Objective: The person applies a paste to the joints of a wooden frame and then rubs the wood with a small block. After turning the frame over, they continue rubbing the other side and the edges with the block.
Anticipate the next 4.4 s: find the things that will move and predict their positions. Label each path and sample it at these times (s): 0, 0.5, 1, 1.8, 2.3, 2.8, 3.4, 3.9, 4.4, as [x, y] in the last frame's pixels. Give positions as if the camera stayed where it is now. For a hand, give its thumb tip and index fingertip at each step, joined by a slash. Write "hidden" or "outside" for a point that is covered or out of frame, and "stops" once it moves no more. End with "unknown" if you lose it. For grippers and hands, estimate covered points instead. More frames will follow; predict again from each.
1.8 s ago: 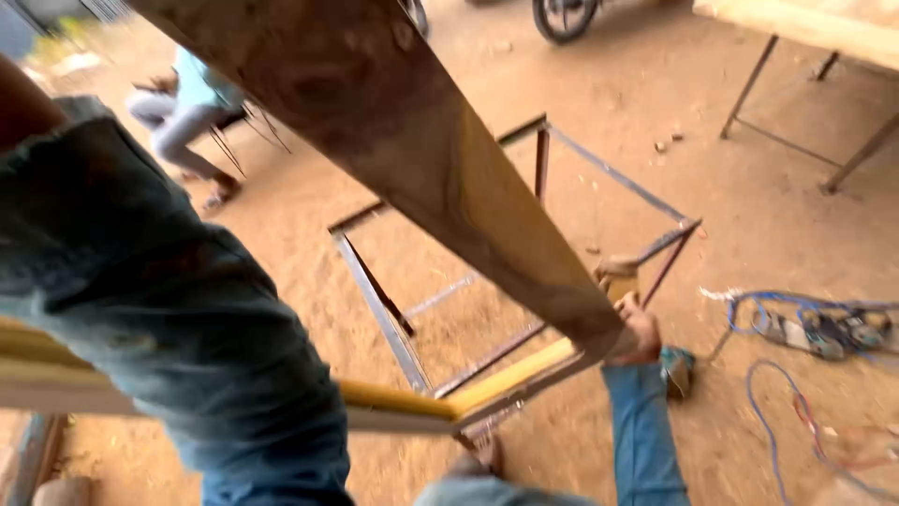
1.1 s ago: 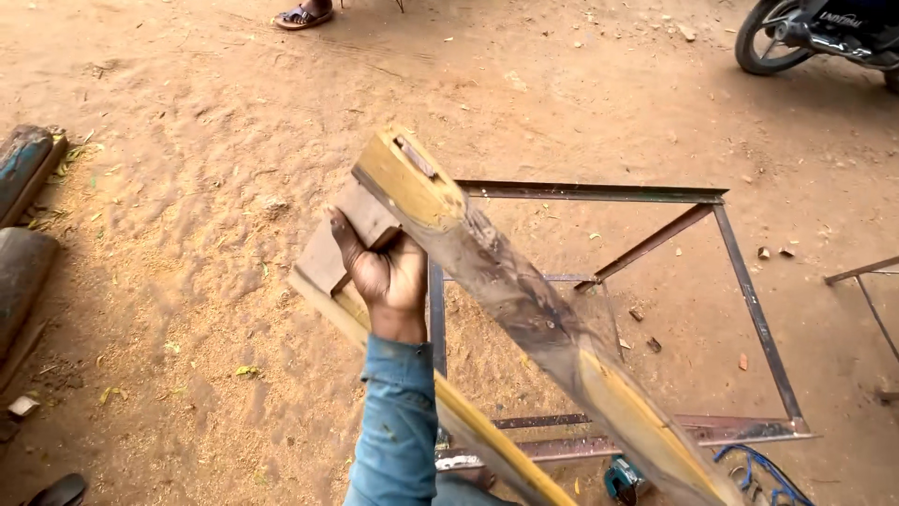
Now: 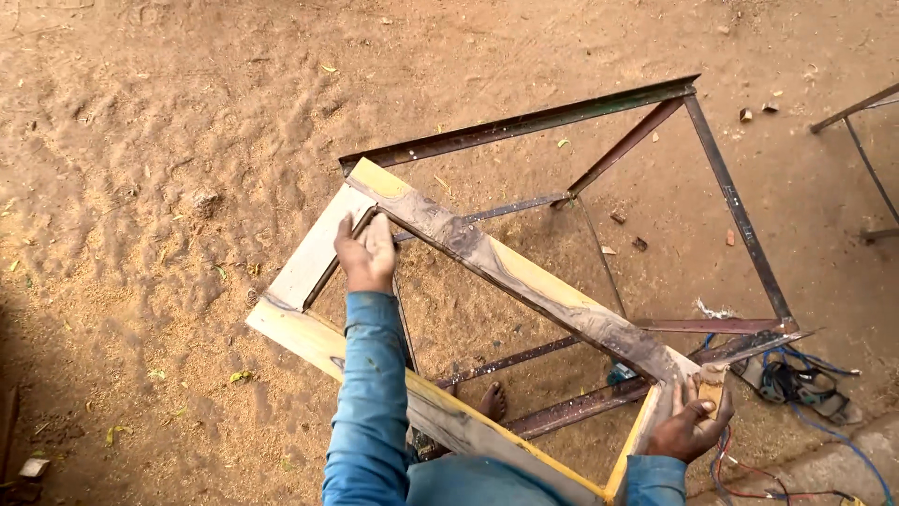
rectangular wooden frame: [503, 270] [504, 233] [535, 242] [572, 263] [603, 273] [569, 256] [572, 250] [609, 284] [588, 333]
small flat yellow block: [709, 392] [706, 446] outside outside outside outside outside outside outside
left hand: [333, 216]/[351, 205] [498, 341]/[489, 329] [622, 360]/[620, 318] [729, 453]/[748, 403] outside [634, 474]/[630, 453] [621, 403]/[603, 404] [591, 428]/[576, 402] [549, 472]/[551, 464]
right hand: [712, 396]/[729, 382] [732, 462]/[730, 440] outside/[754, 500] outside outside outside outside outside outside

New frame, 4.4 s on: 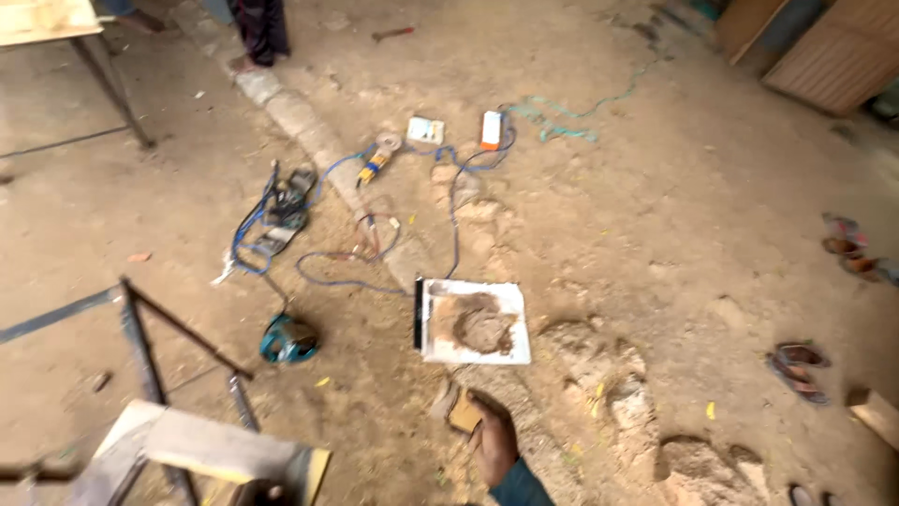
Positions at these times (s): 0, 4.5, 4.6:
rectangular wooden frame: [98, 478] outside outside
small flat yellow block: [462, 409] outside [192, 495]
left hand: [290, 482]/[286, 477] outside unknown
right hand: [477, 395]/[468, 392] outside [199, 485]/[185, 482]

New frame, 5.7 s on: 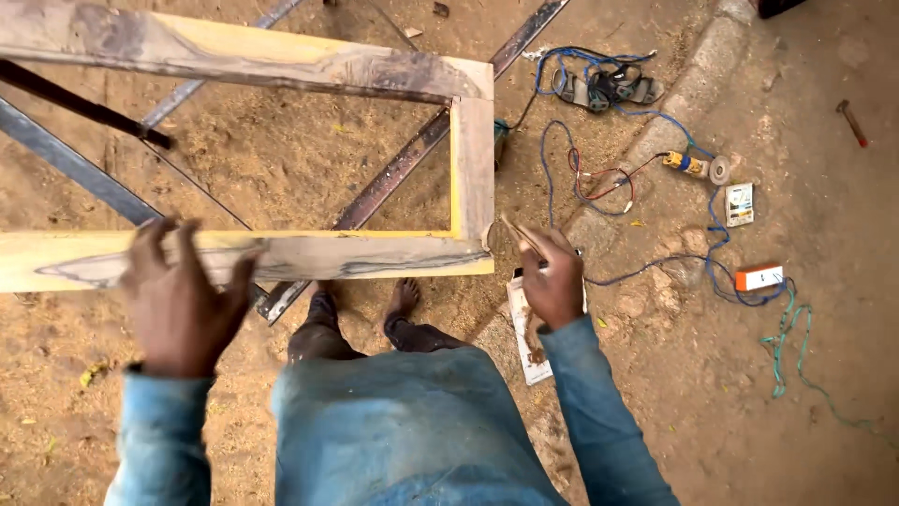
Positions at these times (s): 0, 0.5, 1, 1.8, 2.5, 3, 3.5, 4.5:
rectangular wooden frame: [197, 46] [268, 46] [313, 66] [256, 48] [259, 75] [283, 59] [277, 60] [326, 78]
small flat yellow block: [520, 236] [521, 268] [506, 239] [502, 248] [520, 233] [477, 257] [517, 220] [511, 253]
left hand: [237, 253]/[165, 233] [328, 196]/[296, 215] [333, 212]/[302, 227] [328, 194]/[301, 218] [330, 215]/[303, 233] [333, 202]/[304, 224] [329, 211]/[302, 237] [331, 219]/[307, 238]
right hand: [536, 243]/[533, 229] [543, 272]/[518, 252] [517, 270]/[500, 240] [521, 266]/[496, 252] [528, 246]/[511, 228] [492, 260]/[484, 238] [521, 241]/[519, 209] [537, 270]/[506, 245]

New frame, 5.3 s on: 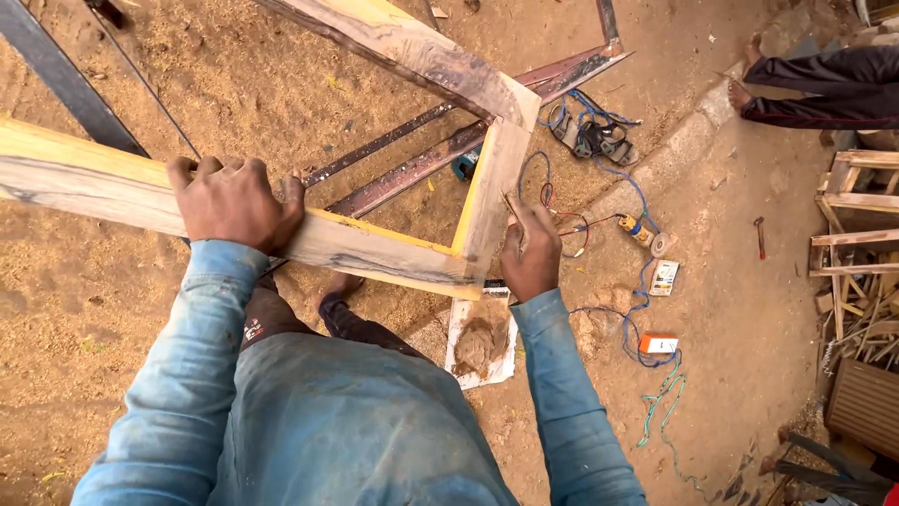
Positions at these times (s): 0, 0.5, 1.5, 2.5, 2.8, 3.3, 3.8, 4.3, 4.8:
rectangular wooden frame: [316, 7] [351, 24] [310, 4] [267, 8] [277, 22] [362, 41] [329, 34] [325, 23] [369, 42]
small flat yellow block: [514, 214] [504, 215] [484, 217] [514, 236] [546, 202] [520, 255] [527, 195] [547, 173] [516, 235]
left hand: [293, 178]/[253, 193] [300, 178]/[258, 191] [300, 180]/[266, 181] [299, 204]/[265, 216] [289, 212]/[253, 227] [301, 200]/[259, 221] [294, 203]/[259, 217] [301, 199]/[265, 208] [300, 193]/[258, 222]
right hand: [517, 229]/[517, 196] [485, 220]/[491, 209] [494, 237]/[481, 208] [520, 260]/[515, 224] [557, 218]/[547, 186] [545, 271]/[516, 239] [532, 225]/[529, 192] [559, 190]/[549, 158] [534, 253]/[508, 228]

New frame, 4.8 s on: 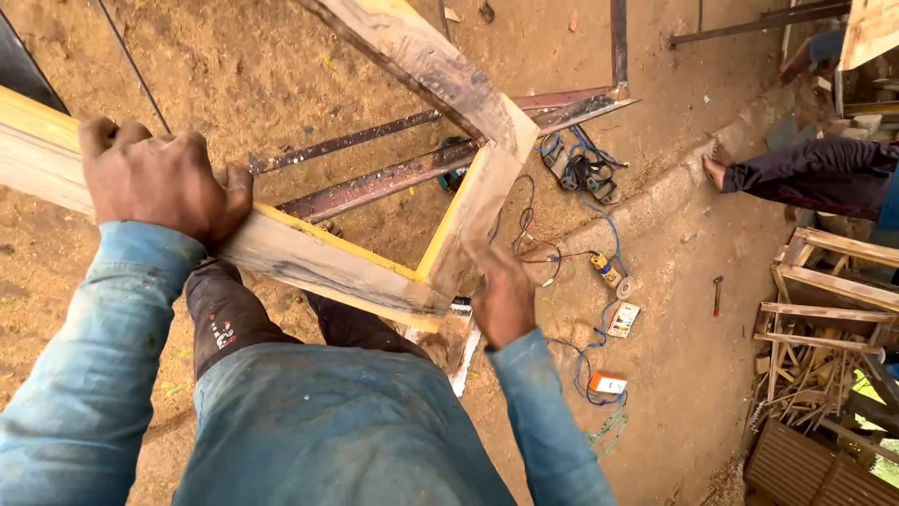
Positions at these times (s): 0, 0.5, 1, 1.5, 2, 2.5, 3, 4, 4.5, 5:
rectangular wooden frame: [351, 14] outside outside outside outside outside outside outside outside outside
small flat yellow block: [475, 253] [535, 181] [485, 188] [506, 163] [537, 176] [522, 190] [496, 225] [480, 139] [534, 156] [510, 138]
left hand: [242, 161]/[185, 185] [238, 166]/[193, 172] [228, 161]/[194, 168] [237, 182]/[198, 189] [237, 181]/[204, 185] [236, 180]/[202, 185] [235, 174]/[201, 180] [238, 185]/[201, 184] [233, 173]/[201, 182] [231, 173]/[202, 172]
right hand: [490, 276]/[468, 244] [528, 189]/[531, 167] [497, 216]/[490, 158] [512, 186]/[491, 154] [532, 188]/[533, 164] [524, 210]/[526, 185] [521, 215]/[506, 193] [479, 171]/[479, 142] [531, 159]/[544, 155] [497, 141]/[512, 140]

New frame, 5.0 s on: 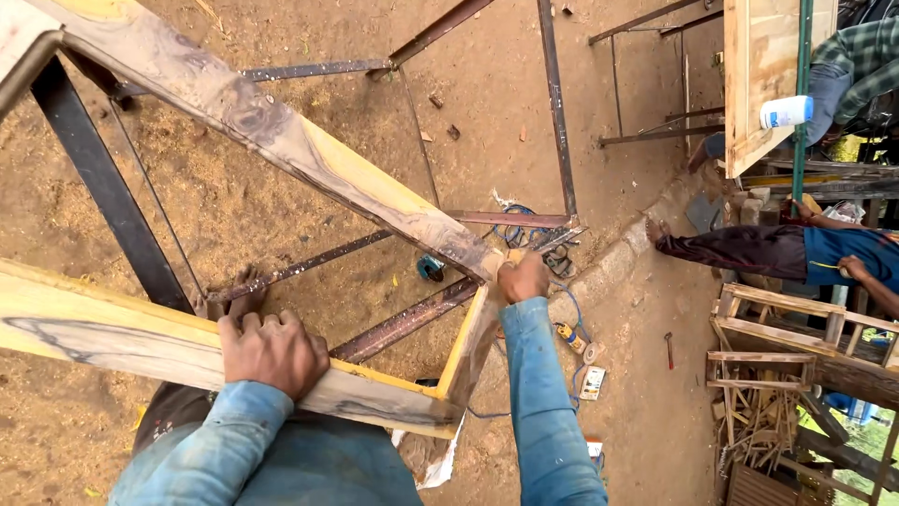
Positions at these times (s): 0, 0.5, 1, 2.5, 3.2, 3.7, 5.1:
rectangular wooden frame: [288, 141] [298, 150] [285, 150] [299, 146] [285, 155] [290, 160] [263, 155]
small flat yellow block: [514, 259] [536, 261] [522, 268] [475, 253] [494, 304] [376, 269] [443, 262]
left hand: [310, 336]/[284, 337] [318, 346]/[287, 347] [319, 341]/[293, 317] [289, 95]/[231, 95] [269, 95]/[213, 102] [267, 94]/[217, 100] [257, 93]/[208, 99]
right hand: [504, 263]/[515, 259] [534, 266]/[535, 252] [520, 285]/[529, 264] [468, 267]/[483, 257] [483, 302]/[490, 289] [385, 283]/[404, 259] [433, 270]/[441, 251]

